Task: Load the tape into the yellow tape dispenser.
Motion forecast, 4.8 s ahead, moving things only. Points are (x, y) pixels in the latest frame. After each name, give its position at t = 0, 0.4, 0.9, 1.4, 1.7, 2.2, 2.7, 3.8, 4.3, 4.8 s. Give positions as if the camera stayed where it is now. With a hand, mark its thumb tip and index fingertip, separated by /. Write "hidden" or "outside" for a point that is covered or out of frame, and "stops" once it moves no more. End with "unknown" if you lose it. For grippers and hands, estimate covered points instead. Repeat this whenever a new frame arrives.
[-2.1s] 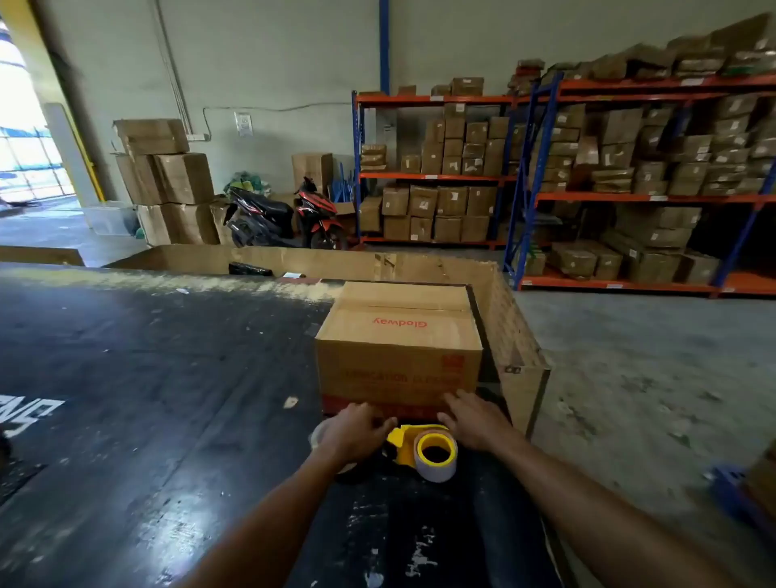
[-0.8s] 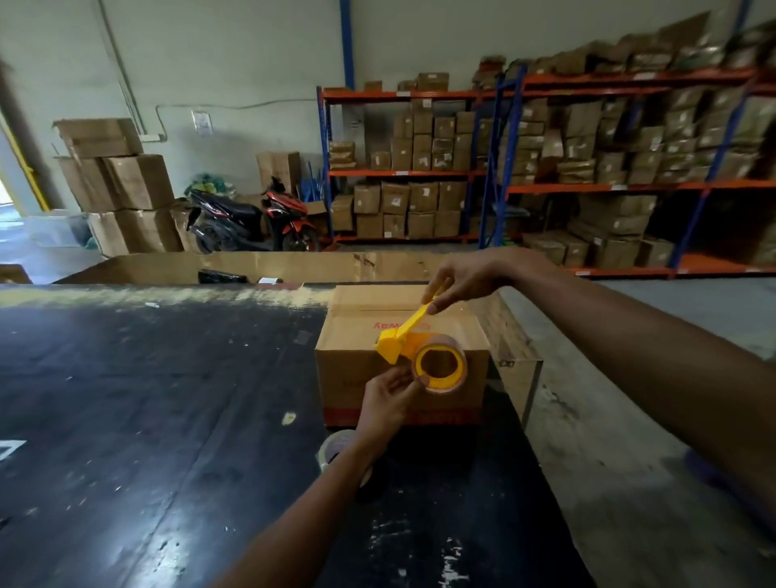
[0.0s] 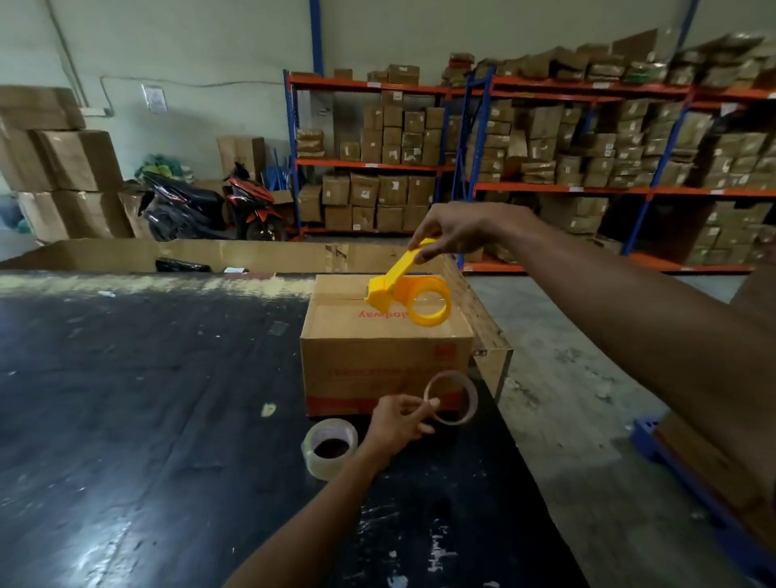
yellow tape dispenser: (409, 292) (415, 296) (402, 309) (388, 315) (384, 309) (390, 301) (394, 286) (419, 282) (418, 285) (427, 288)
empty white tape core: (450, 398) (439, 442) stops
full clear tape roll: (330, 449) (330, 449) (330, 449) (334, 447) (373, 388) (411, 318) (408, 307) (442, 297) (442, 302) (450, 309)
left hand: (438, 403)/(434, 413) (427, 435)/(411, 447) (391, 415)/(375, 426) (359, 461)/(312, 425) (393, 413)/(353, 360) (432, 341)/(382, 289) (432, 325)/(381, 284) (403, 315)/(404, 296) (403, 310)/(401, 301) (371, 293)/(370, 293)
right hand: (416, 258)/(408, 252) (420, 256)/(412, 255) (407, 271)/(402, 269) (394, 277)/(393, 274) (390, 271)/(389, 270) (401, 263)/(399, 265) (428, 283)/(404, 265) (431, 281)/(418, 280) (430, 286)/(417, 283) (431, 296)/(424, 288)

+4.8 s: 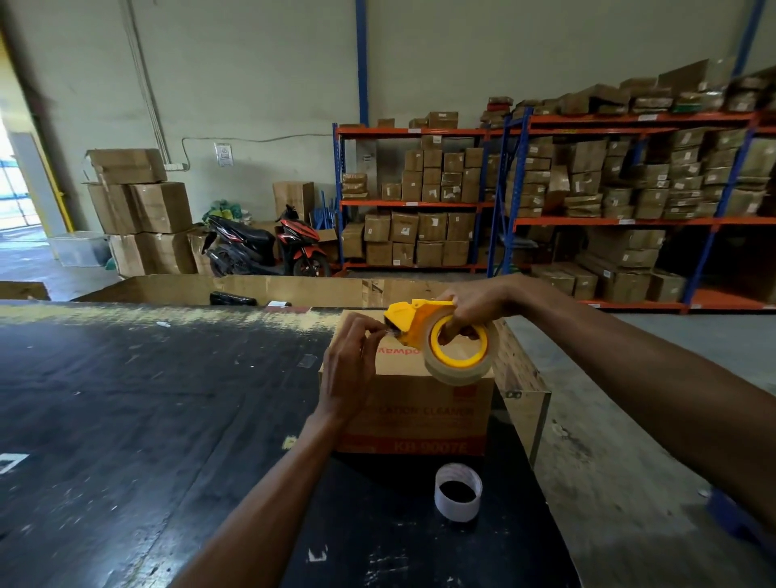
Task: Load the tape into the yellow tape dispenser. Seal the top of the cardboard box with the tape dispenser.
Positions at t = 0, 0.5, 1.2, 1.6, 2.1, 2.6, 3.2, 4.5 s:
yellow tape dispenser: (432, 327) (444, 320) (464, 309) (456, 358) (451, 339) (443, 341) (441, 343) (444, 364)
full clear tape roll: (460, 349) (470, 338) (492, 329) (472, 392) (465, 362) (458, 352) (458, 350) (462, 373)
left hand: (378, 331)/(378, 331) (394, 325)/(407, 324) (436, 315)/(441, 321) (423, 318)/(431, 323) (444, 316)/(446, 322) (446, 327)/(449, 327) (438, 339)/(446, 330) (446, 361)/(452, 346)
right hand: (440, 335)/(433, 327) (455, 320)/(441, 308) (473, 316)/(454, 269) (450, 356)/(461, 332) (445, 336)/(463, 323) (440, 330)/(455, 327) (440, 331)/(456, 325) (441, 345)/(456, 342)

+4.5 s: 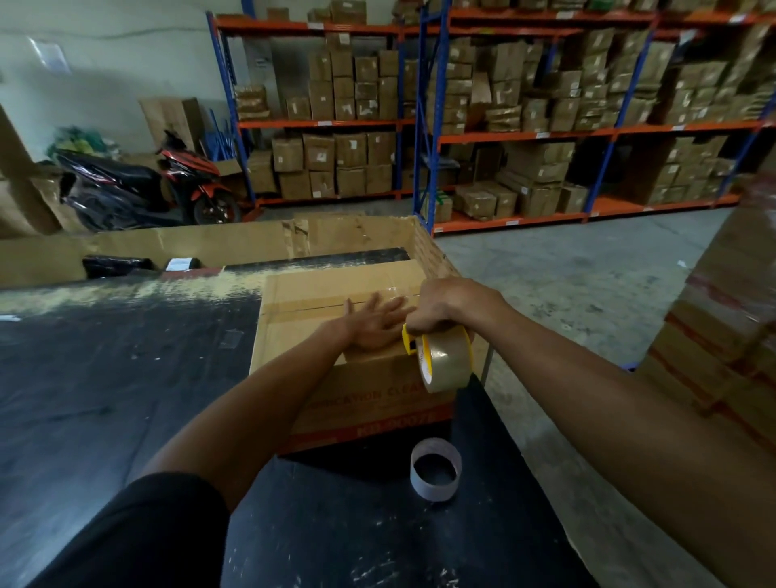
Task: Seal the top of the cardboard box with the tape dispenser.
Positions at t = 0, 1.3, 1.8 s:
yellow tape dispenser: (416, 346) (410, 423) (333, 465)
full clear tape roll: (444, 360) (441, 441) (360, 477)
left hand: (408, 328)/(411, 307) (398, 321)/(393, 302) (298, 330)/(294, 313)
right hand: (410, 323)/(427, 315) (420, 417)/(424, 410) (344, 455)/(338, 447)

